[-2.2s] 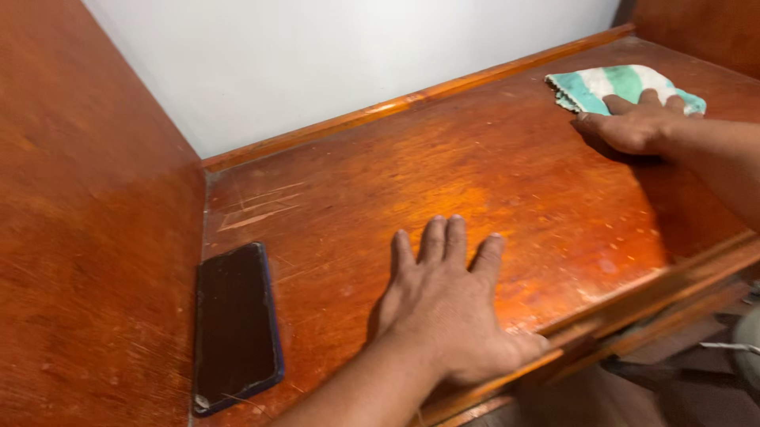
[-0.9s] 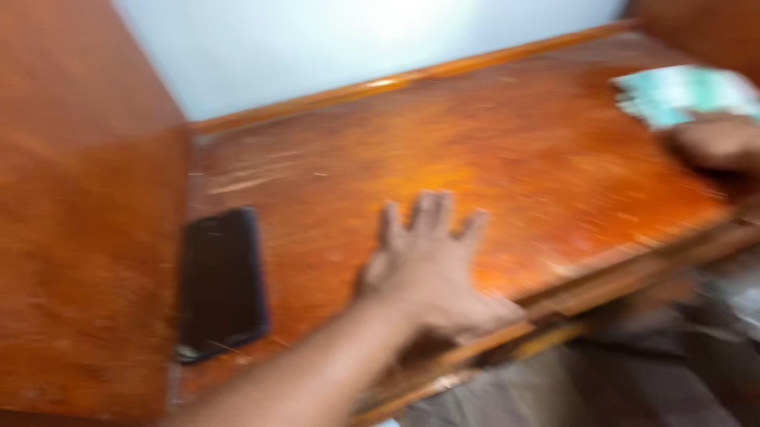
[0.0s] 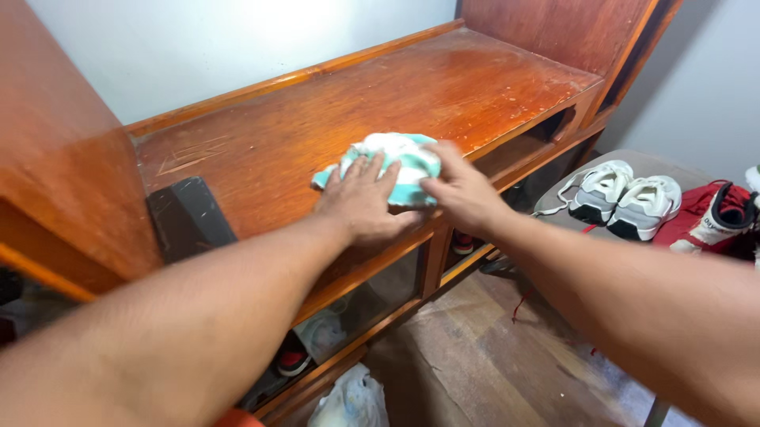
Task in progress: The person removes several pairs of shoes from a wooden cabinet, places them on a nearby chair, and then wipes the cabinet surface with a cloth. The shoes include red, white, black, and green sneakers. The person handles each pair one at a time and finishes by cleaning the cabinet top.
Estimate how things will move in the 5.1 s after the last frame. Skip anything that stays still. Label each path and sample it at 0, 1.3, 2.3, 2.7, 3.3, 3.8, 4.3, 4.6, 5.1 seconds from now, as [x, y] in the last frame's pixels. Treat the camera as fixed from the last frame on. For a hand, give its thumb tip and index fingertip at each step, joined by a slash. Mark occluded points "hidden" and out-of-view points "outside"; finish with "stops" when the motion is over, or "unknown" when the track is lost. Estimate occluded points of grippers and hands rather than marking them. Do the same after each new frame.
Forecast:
green and white striped cloth: [386, 166] [406, 222] [415, 257] [336, 300] [370, 251] [432, 280] [374, 204] [425, 340] [291, 159]
left hand: [415, 220]/[392, 162] [393, 250]/[410, 215] [406, 229]/[411, 246] [332, 301]/[334, 291] [369, 281]/[376, 258] [437, 298]/[424, 287] [415, 255]/[431, 227] [448, 325]/[450, 335] [271, 257]/[288, 200]
right hand: [429, 180]/[425, 151] [459, 217]/[438, 221] [510, 279]/[505, 284] [532, 287]/[524, 295] [535, 295]/[515, 317] [487, 287]/[470, 304] [562, 256]/[545, 262] [624, 188]/[553, 196] [559, 275]/[518, 295]

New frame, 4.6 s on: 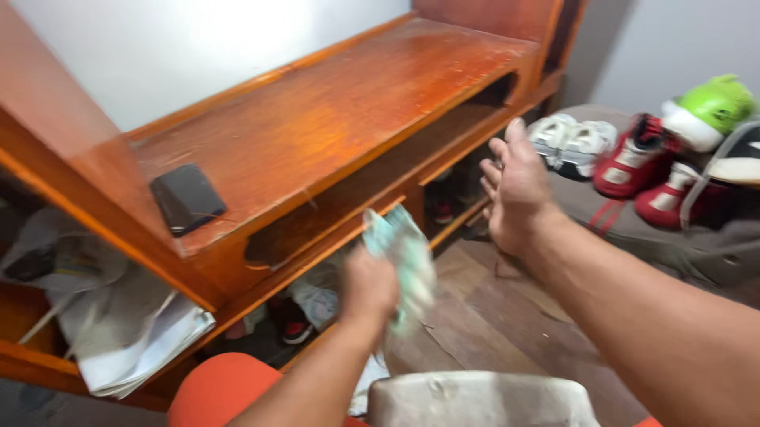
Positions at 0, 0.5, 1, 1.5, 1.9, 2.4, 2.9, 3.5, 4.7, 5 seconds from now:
green and white striped cloth: [399, 261] [283, 132] [305, 186] [322, 194] [380, 143] [413, 118] [410, 123] [391, 142] [412, 180] [332, 242]
left hand: [414, 246]/[419, 257] [277, 204]/[285, 163] [320, 215]/[320, 177] [294, 187]/[304, 170] [306, 237]/[291, 179] [306, 246]/[296, 187] [307, 237]/[296, 178] [305, 241]/[295, 179] [314, 241]/[296, 180] [313, 240]/[293, 179]
right hand: [512, 119]/[483, 142] [496, 201]/[477, 230] [490, 200]/[462, 229] [303, 219]/[299, 178] [373, 166]/[374, 136] [394, 128]/[413, 113] [417, 153]/[406, 120] [409, 166]/[393, 130] [408, 195]/[404, 163] [346, 259]/[335, 235]

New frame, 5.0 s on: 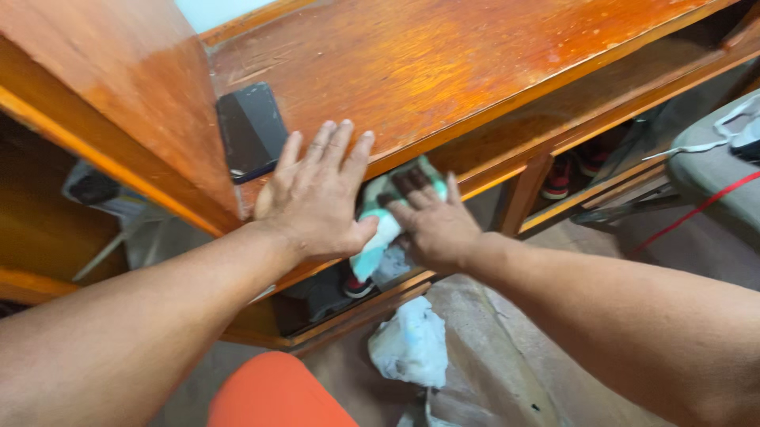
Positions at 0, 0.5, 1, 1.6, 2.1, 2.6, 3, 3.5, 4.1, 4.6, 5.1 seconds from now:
green and white striped cloth: [395, 211] [521, 140] [630, 100] [572, 100] [411, 196] [527, 130] [382, 232] [501, 108] [324, 112] [297, 118] [297, 118]
left hand: [373, 222]/[361, 130] [373, 221]/[362, 129] [361, 224]/[355, 136] [359, 218]/[350, 136] [359, 218]/[350, 132] [368, 222]/[361, 136] [367, 217]/[363, 133] [520, 182]/[500, 94] [495, 131]/[466, 36] [605, 252]/[582, 188] [515, 354]/[491, 293]
right hand: [409, 236]/[401, 202] [528, 162]/[542, 122] [622, 115]/[641, 86] [557, 116]/[584, 109] [427, 215]/[431, 188] [512, 166]/[532, 154] [396, 233]/[387, 209] [539, 56]/[471, 95] outside outside [756, 181]/outside

